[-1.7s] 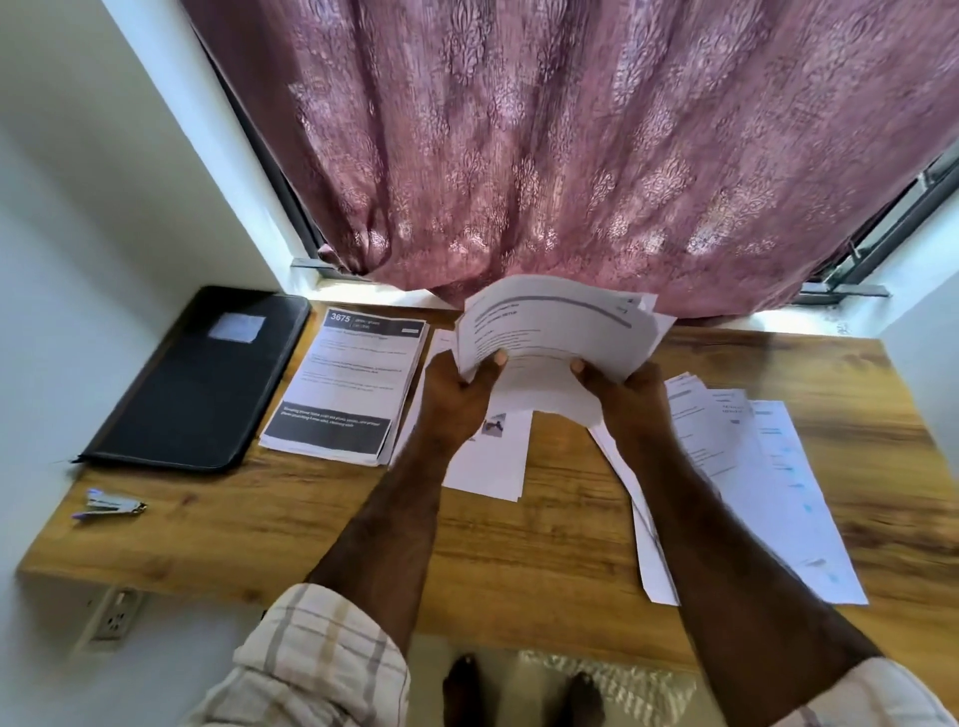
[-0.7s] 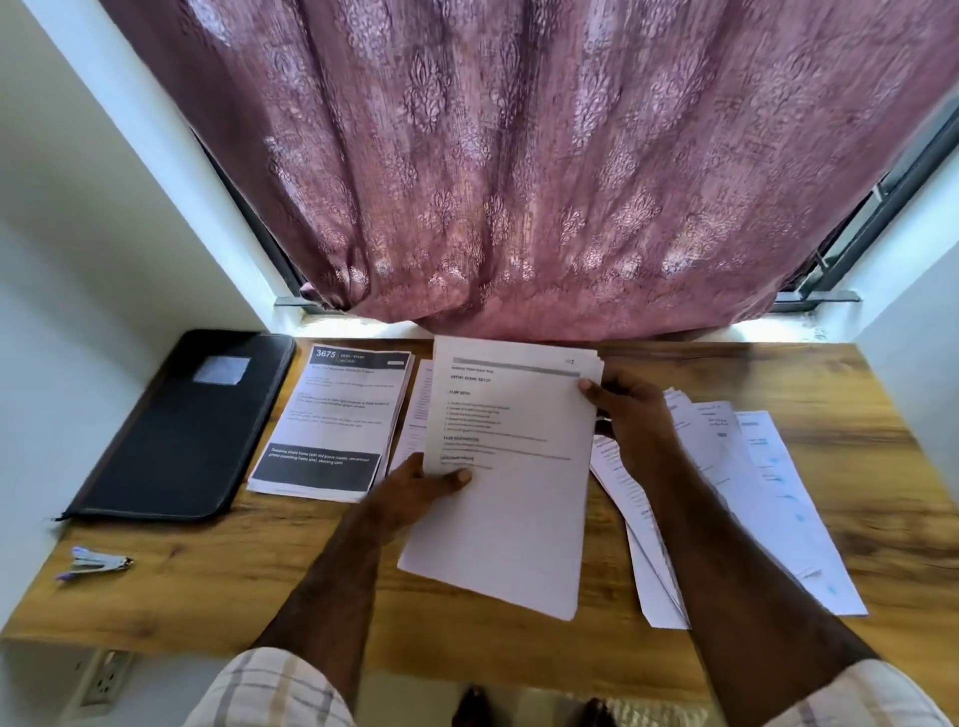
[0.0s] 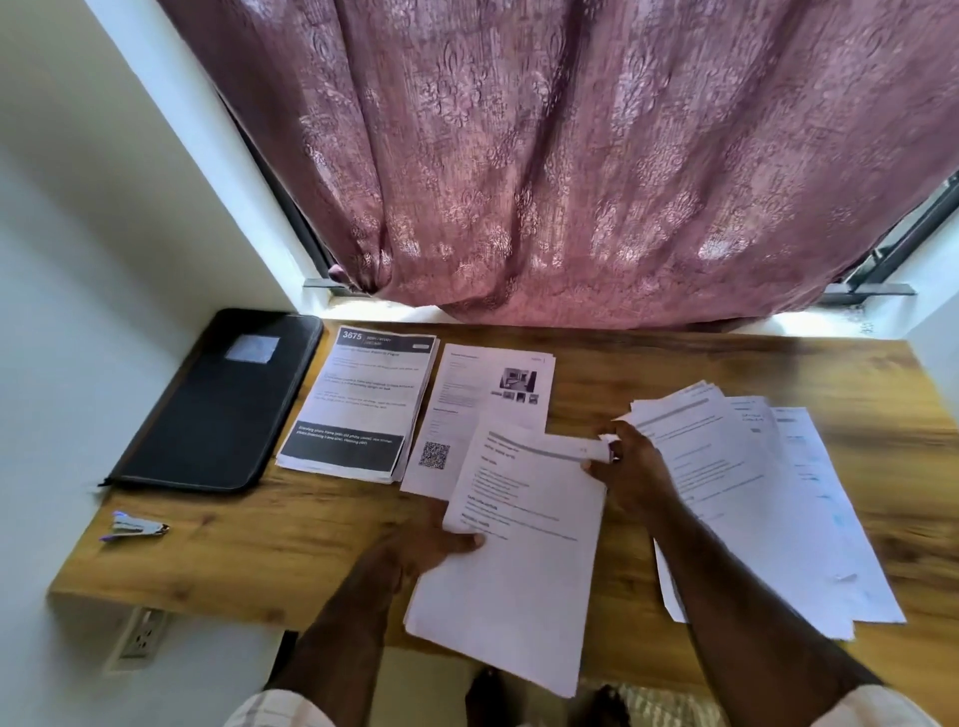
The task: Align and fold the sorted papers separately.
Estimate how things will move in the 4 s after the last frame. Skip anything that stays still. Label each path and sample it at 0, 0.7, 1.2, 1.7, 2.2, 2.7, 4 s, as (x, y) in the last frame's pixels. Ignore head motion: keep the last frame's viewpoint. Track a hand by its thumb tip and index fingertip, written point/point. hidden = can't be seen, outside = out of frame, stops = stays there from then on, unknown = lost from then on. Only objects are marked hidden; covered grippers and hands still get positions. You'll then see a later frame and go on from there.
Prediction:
stack of printed sheets with grey header: (517, 547) (519, 578) stops
left hand: (488, 536)/(487, 518) (532, 496)/(529, 482) (516, 431)/(529, 488) (528, 495)/(519, 472) (528, 436)/(531, 477) (538, 472)/(521, 476) (539, 464)/(524, 469)
right hand: (582, 461)/(599, 438) (558, 509)/(590, 472) (597, 484)/(586, 469) (562, 519)/(589, 480) (576, 495)/(583, 468) (564, 517)/(589, 481) (563, 503)/(567, 474)

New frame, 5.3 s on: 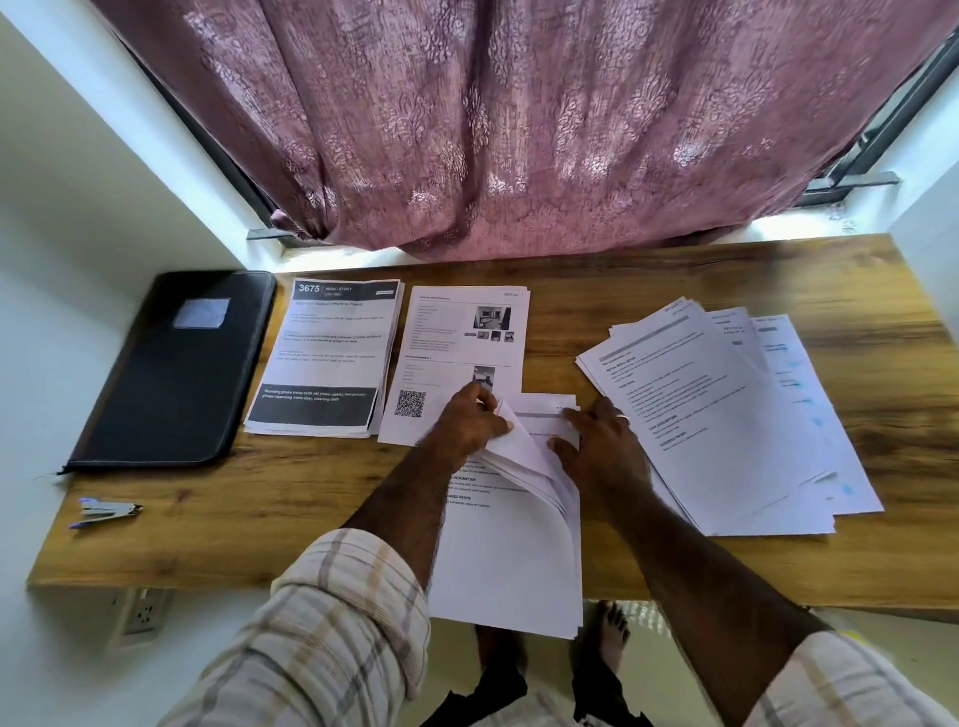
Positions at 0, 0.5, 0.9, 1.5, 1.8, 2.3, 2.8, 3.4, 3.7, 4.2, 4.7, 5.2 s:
stack of printed sheets with grey header: (509, 514) (509, 517) (508, 518) (508, 518) (512, 517) (509, 517) (519, 511) (524, 510) (525, 510) (522, 510) (523, 494) (520, 371)
left hand: (511, 424)/(497, 404) (513, 427)/(502, 412) (523, 413)/(509, 416) (514, 407)/(511, 417) (530, 417)/(504, 410) (514, 421)/(512, 413) (510, 412)/(520, 406) (536, 379)/(520, 398) (526, 420)/(511, 401) (518, 420)/(521, 410) (509, 391)/(471, 379) (476, 352)/(473, 324)
right hand: (548, 440)/(567, 411) (544, 412)/(575, 384) (537, 448)/(532, 439) (542, 432)/(568, 395) (557, 431)/(558, 415) (565, 405)/(575, 402) (560, 406)/(574, 404) (555, 413)/(557, 420) (559, 417)/(558, 412) (554, 421)/(564, 409) (563, 411)/(560, 407) (567, 324)/(556, 305)

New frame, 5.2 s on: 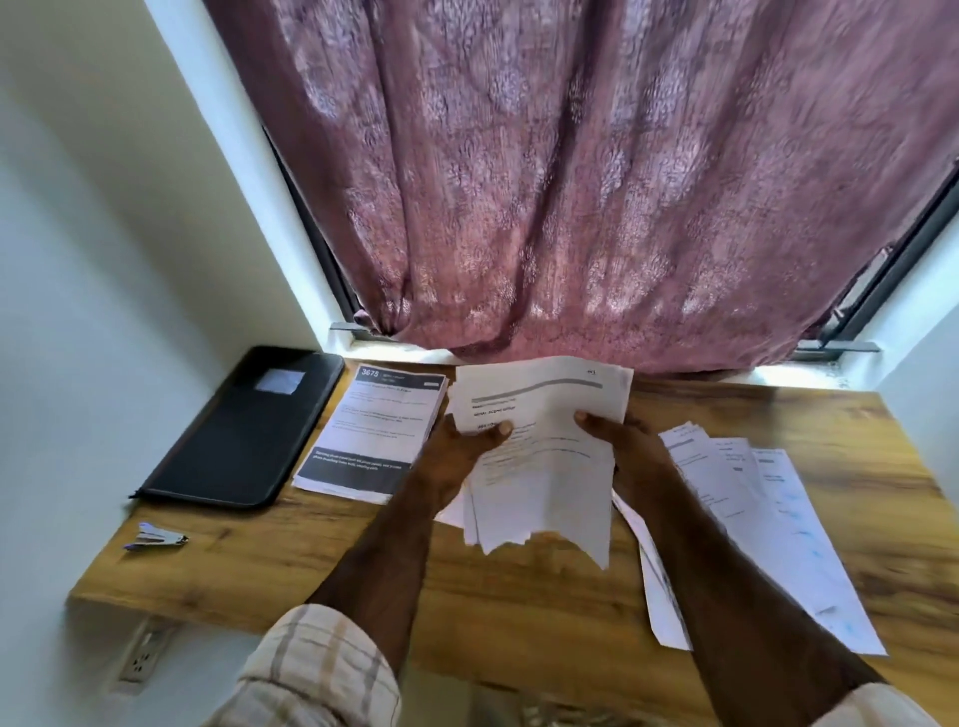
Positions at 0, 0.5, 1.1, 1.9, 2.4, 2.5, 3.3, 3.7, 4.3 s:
stack of printed sheets with grey header: (539, 454) (551, 454) (555, 465) (577, 490) (534, 521) (535, 524) (605, 502) (612, 478) (606, 458)
loose pile of printed sheets: (746, 532) (746, 532) (746, 532) (746, 532) (736, 536) (733, 534) (808, 531) stops
left hand: (506, 434)/(507, 411) (514, 453)/(503, 423) (519, 470)/(513, 444) (545, 467)/(546, 448) (510, 512)/(504, 487) (514, 515)/(503, 492) (585, 484)/(571, 462) (583, 444)/(569, 441) (546, 451)/(541, 426)
right hand: (580, 421)/(573, 406) (582, 452)/(581, 432) (636, 420)/(625, 414) (607, 479)/(603, 465) (631, 528)/(628, 501) (633, 527)/(633, 501) (658, 483)/(657, 489) (663, 472)/(665, 468) (656, 449)/(660, 448)

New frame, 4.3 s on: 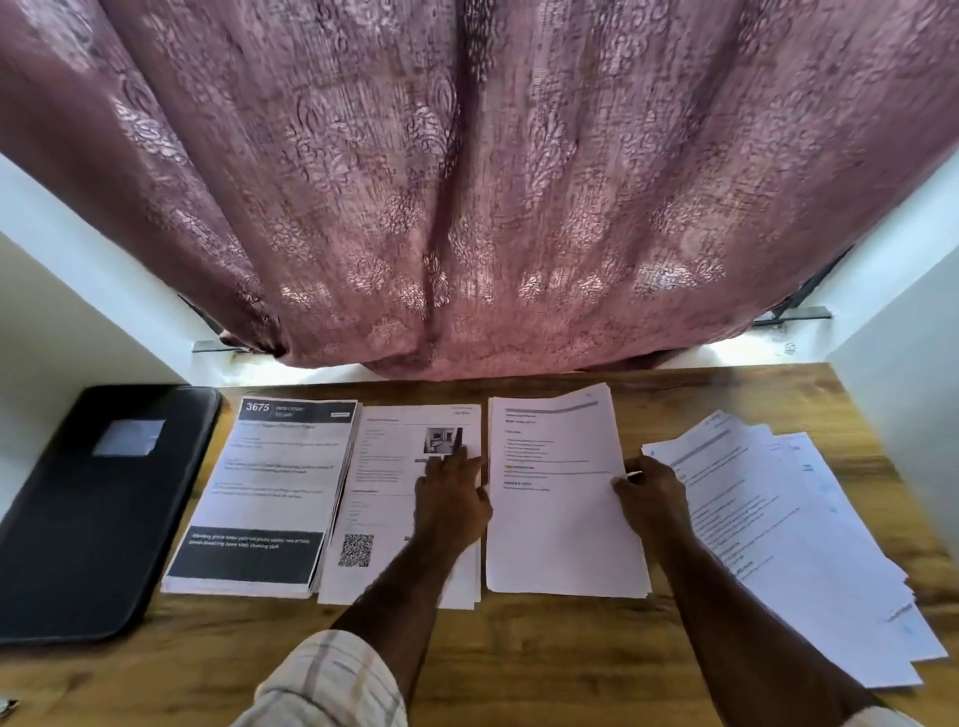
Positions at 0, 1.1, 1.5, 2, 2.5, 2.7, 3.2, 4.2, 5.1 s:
loose pile of printed sheets: (779, 540) (779, 540) (769, 555) (779, 550) (838, 444) (829, 462) (823, 446) (807, 605) (799, 613)
left hand: (490, 492)/(481, 458) (610, 489)/(593, 475) (738, 527)/(694, 509) (748, 522)/(699, 507) (820, 464)/(778, 419) (806, 480)/(765, 439) (801, 462)/(781, 444) (722, 542)/(688, 505) (733, 557)/(703, 546)
right hand: (616, 474)/(620, 470) (729, 498)/(739, 488) (832, 506)/(875, 508) (824, 528)/(827, 519) (887, 468)/(875, 446) (899, 482)/(869, 464) (863, 478)/(855, 465) (843, 566)/(862, 520) (823, 578)/(831, 516)

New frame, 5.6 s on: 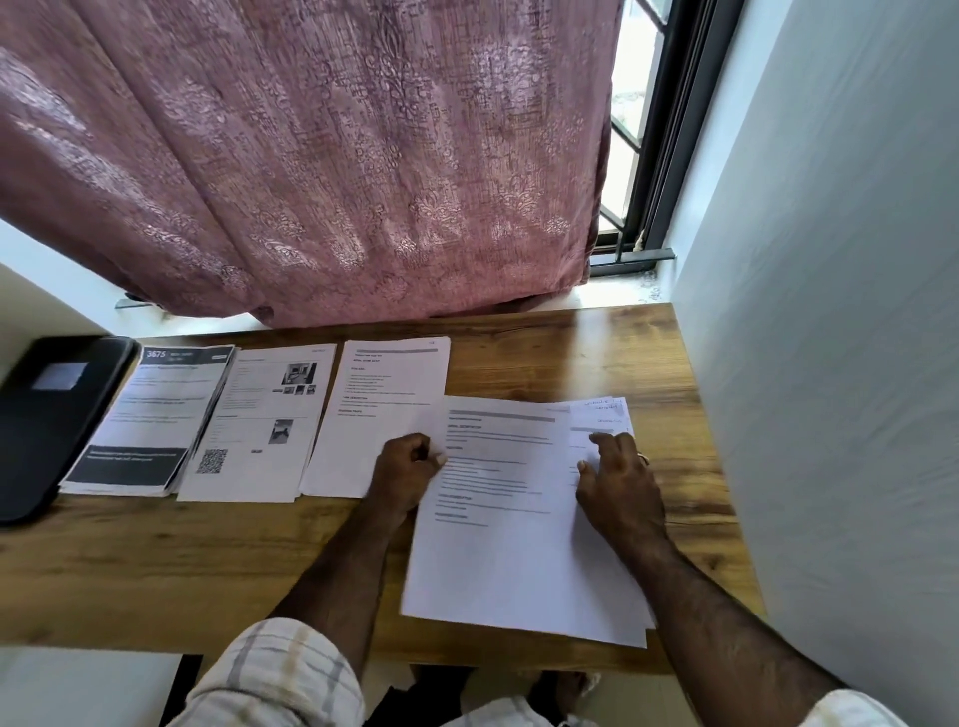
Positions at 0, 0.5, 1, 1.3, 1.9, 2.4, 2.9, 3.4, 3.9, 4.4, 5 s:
loose pile of printed sheets: (539, 517) (518, 526) (527, 528) (534, 534) (538, 534) (541, 518) (532, 513) (531, 512) (527, 515) (538, 499) (505, 509)
left hand: (445, 458)/(442, 457) (400, 486)/(384, 481) (408, 461)/(401, 465) (436, 467)/(432, 468) (458, 474)/(445, 473) (482, 457)/(459, 452) (451, 484)/(443, 473) (450, 486)/(442, 467) (441, 482)/(432, 463) (437, 446)/(431, 427) (448, 459)/(435, 441)
right hand: (584, 470)/(595, 444) (535, 473)/(593, 428) (563, 449)/(607, 408) (583, 468)/(611, 428) (584, 460)/(592, 448) (583, 452)/(580, 431) (575, 470)/(614, 438) (571, 467)/(592, 423) (574, 445)/(632, 406) (587, 360)/(580, 355) (513, 443)/(519, 433)

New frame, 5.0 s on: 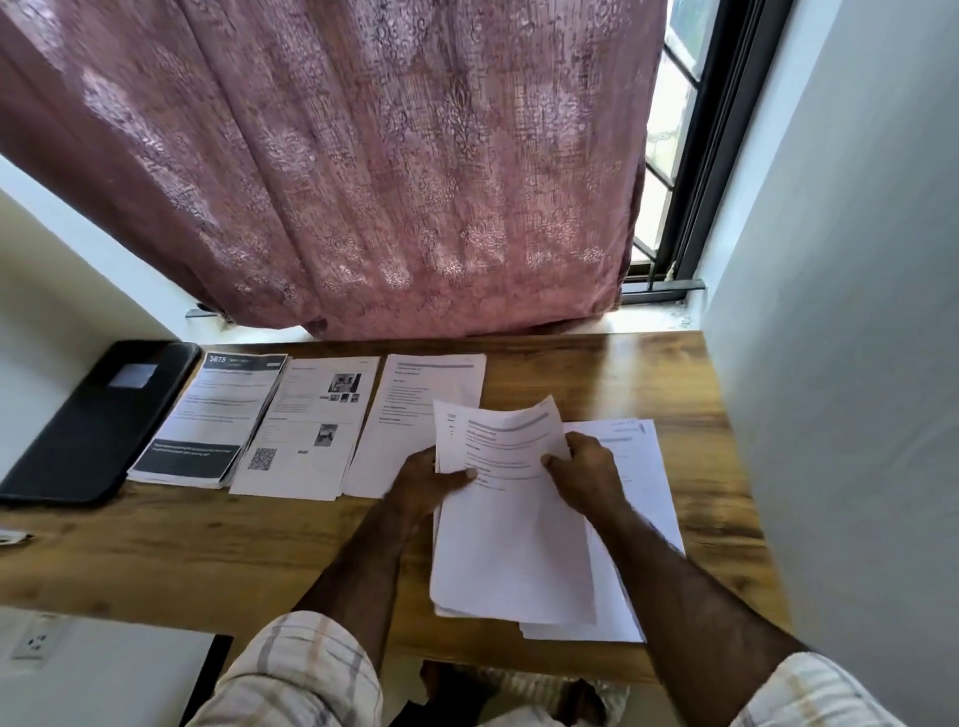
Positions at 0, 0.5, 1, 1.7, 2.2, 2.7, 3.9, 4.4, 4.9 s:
loose pile of printed sheets: (536, 517) (553, 534) (551, 536) (548, 540) (556, 538) (563, 544) (543, 548) (558, 543) (558, 542)
left hand: (485, 464)/(471, 449) (500, 489)/(500, 478) (488, 496)/(484, 479) (496, 500)/(466, 450) (537, 456)/(533, 479) (533, 492)/(526, 478) (517, 473)/(509, 468) (508, 485)/(478, 443) (492, 479)/(502, 474)
right hand: (546, 455)/(551, 446) (579, 477)/(598, 468) (604, 483)/(647, 443) (552, 506)/(600, 447) (597, 438)/(599, 448) (565, 511)/(602, 453) (556, 506)/(537, 506) (589, 524)/(613, 467) (597, 512)/(632, 459)

